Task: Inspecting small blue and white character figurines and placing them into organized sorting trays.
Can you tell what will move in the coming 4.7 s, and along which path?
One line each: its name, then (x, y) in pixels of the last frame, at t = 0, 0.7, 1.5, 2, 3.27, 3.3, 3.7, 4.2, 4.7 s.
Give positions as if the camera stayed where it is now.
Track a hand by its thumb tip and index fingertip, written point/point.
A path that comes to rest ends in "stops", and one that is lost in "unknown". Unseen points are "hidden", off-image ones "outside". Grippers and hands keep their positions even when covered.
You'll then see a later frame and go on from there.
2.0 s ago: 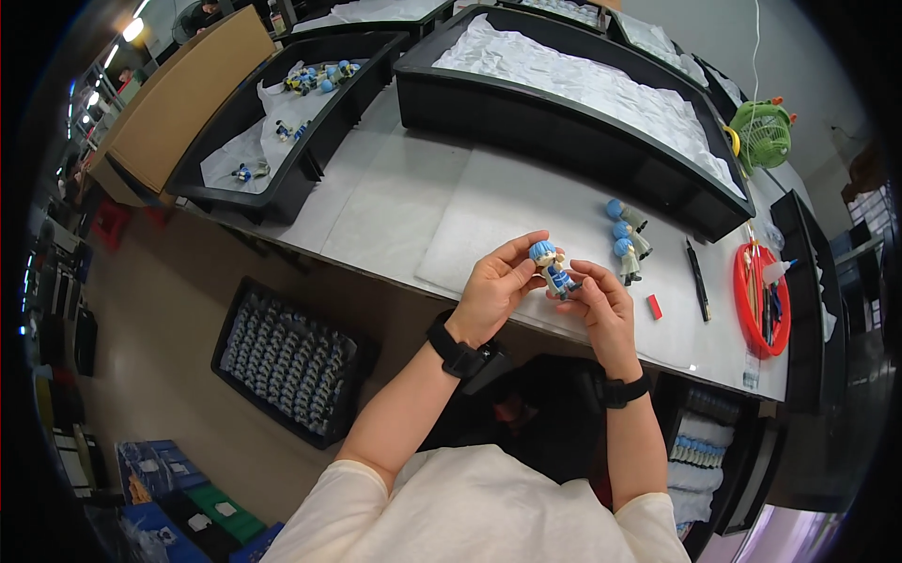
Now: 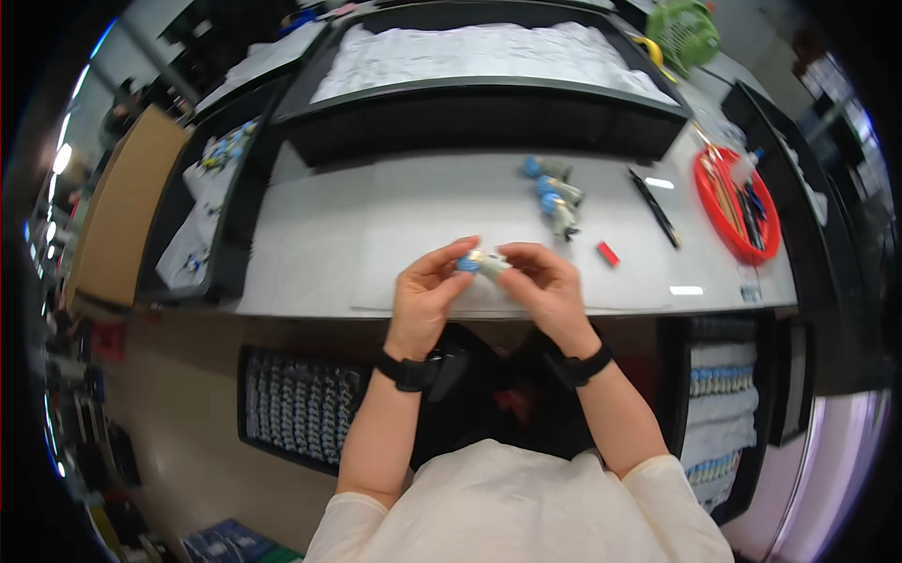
blue and white figurine: (482, 263) (736, 405) hidden hidden hidden hidden hidden hidden hidden
blue and white figurine: (560, 215) (560, 215) (560, 215) (560, 215) (553, 286) (553, 288) (558, 294) (545, 291) (581, 318)
left hand: (469, 278)/(468, 245) (424, 253)/(432, 235) (453, 259)/(461, 245) (470, 267)/(479, 253) (517, 269)/(536, 242) (516, 269)/(534, 243) (525, 276)/(542, 263) (522, 284)/(530, 250) (545, 326)/(562, 294)
right hand: (501, 275)/(500, 251) (728, 413)/(737, 405) (691, 427)/(695, 424) (589, 236)/(599, 225) (584, 305)/(582, 273) (581, 309)/(585, 272) (564, 318)/(597, 267) (564, 330)/(589, 280) (601, 326)/(604, 300)

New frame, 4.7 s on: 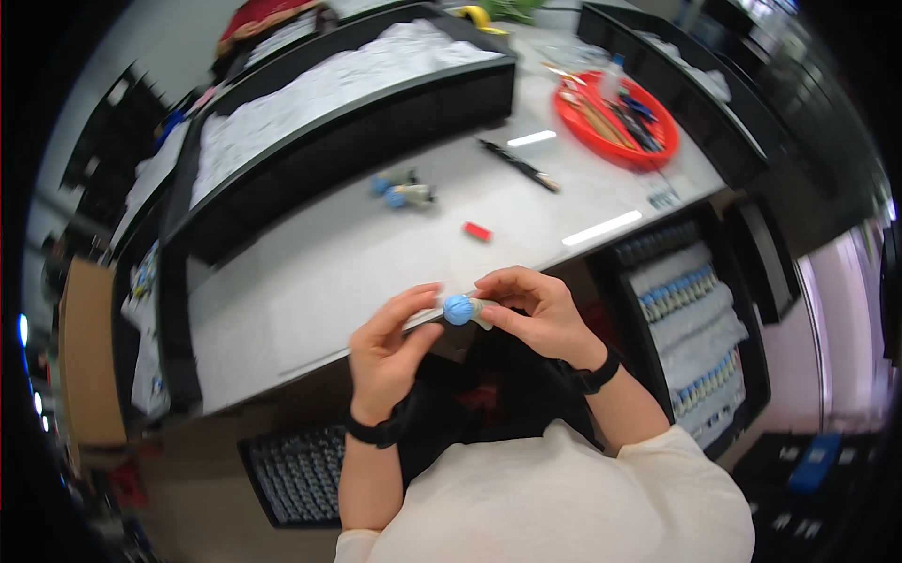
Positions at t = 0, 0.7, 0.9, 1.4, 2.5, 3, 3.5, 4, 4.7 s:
blue and white figurine: (467, 310) (668, 368) (664, 365) hidden hidden hidden hidden hidden hidden
blue and white figurine: (409, 196) (409, 196) (409, 196) (409, 196) (387, 269) (389, 278) (388, 264) (395, 261) (392, 278)
left hand: (435, 330)/(434, 296) (343, 297)/(341, 279) (346, 294)/(344, 276) (379, 297)/(377, 281) (366, 268)/(367, 244) (363, 276)/(365, 251) (371, 281)/(363, 250) (374, 277)/(371, 252) (377, 288)/(366, 258)
right hand: (492, 308)/(486, 282) (667, 373)/(672, 366) (657, 373)/(660, 367) (656, 277)/(654, 269) (407, 265)/(399, 250) (412, 269)/(398, 253) (412, 278)/(408, 236) (415, 281)/(410, 235) (410, 279)/(403, 253)

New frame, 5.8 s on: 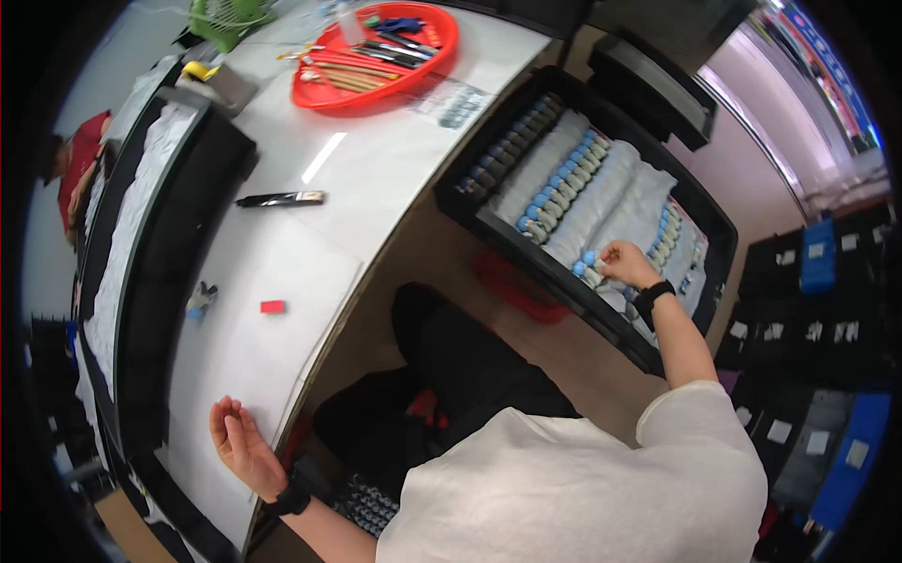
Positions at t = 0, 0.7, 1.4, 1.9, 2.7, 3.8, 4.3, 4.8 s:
blue and white figurine: (200, 301) (200, 301) (214, 310) (230, 389) (242, 395) (244, 395) (245, 404) (367, 245)
left hand: (227, 421)/(218, 404) (257, 378)/(250, 364) (238, 366)/(233, 344) (224, 386)/(225, 364) (233, 396)/(226, 378) (236, 390)/(238, 371) (239, 405)/(225, 389) (238, 416)/(228, 401)
right hand: (600, 269)/(603, 260) (306, 219)/(290, 211) (228, 293)/(210, 289) (221, 362)/(218, 349) (254, 364)/(255, 371) (274, 399)/(238, 351) (258, 375)/(247, 368) (391, 252)/(378, 225)

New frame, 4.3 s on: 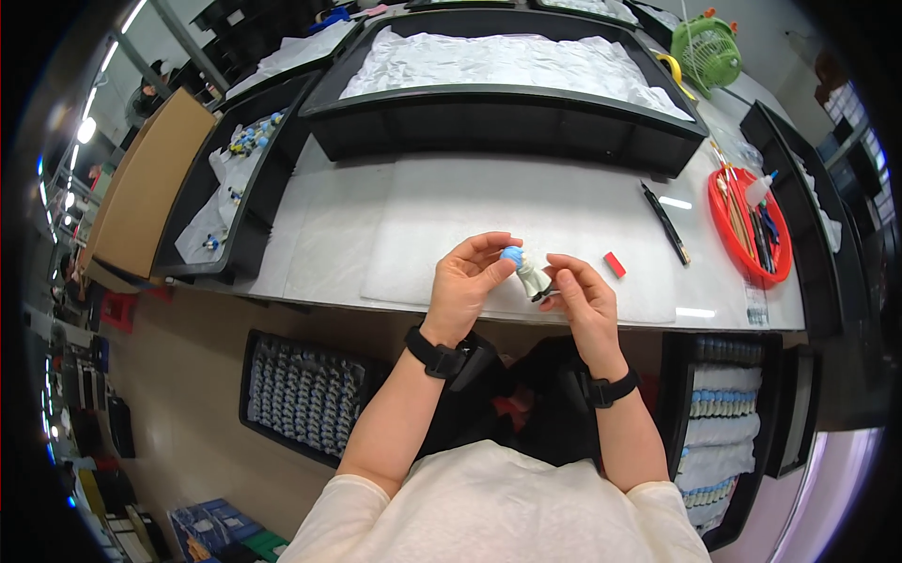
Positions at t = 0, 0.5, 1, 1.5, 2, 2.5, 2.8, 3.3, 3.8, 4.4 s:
blue and white figurine: (527, 272) (705, 322) (690, 467) hidden hidden hidden hidden hidden hidden hidden
crumpled white paper sheet: (510, 68) (510, 68) (510, 68) (510, 68) (510, 68) (510, 68) (502, 72) (485, 64) outside (150, 169)
left hand: (509, 261)/(511, 238) (485, 260)/(490, 243) (480, 249)/(488, 234) (508, 266)/(514, 256) (527, 274)/(536, 264) (538, 279)/(545, 275) (531, 285)/(540, 278) (513, 172)/(502, 92) outside unknown
right hand: (561, 275)/(551, 258) (688, 334)/(697, 315) (681, 468)/(689, 466) (686, 464)/(697, 459) (701, 356)/(712, 330) (659, 101)/(672, 79) (654, 118)/(662, 90) outside outside (134, 80)/(113, 82)

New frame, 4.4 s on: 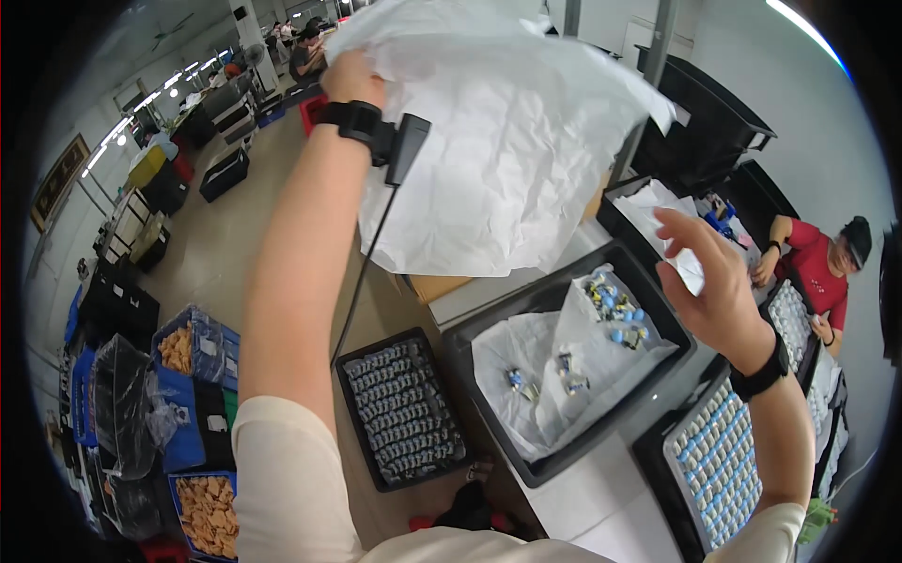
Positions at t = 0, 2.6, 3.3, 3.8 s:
crumpled white paper sheet: (493, 148) (493, 156) (483, 164) (483, 173)
left hand: (380, 69)/(376, 47) (458, 190)/(454, 178) (476, 189)/(474, 198) (490, 190)/(493, 175)
right hand: (677, 271)/(668, 217) (477, 99)/(473, 55) (466, 202)/(467, 200) (531, 272)/(541, 268)

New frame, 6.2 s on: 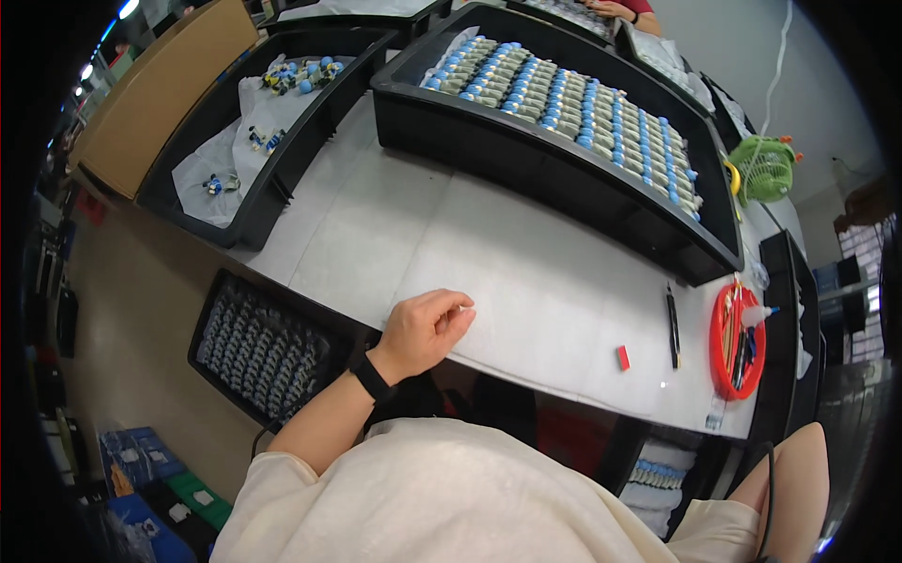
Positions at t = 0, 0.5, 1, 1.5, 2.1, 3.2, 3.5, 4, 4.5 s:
left hand: (455, 313)/(452, 307) (452, 290)/(449, 287) (455, 296)/(451, 292) (459, 305)/(457, 300) (457, 312)/(457, 306) (560, 79)/(563, 70) (615, 142)/(618, 123) (643, 225)/(660, 192) (641, 229)/(657, 194)

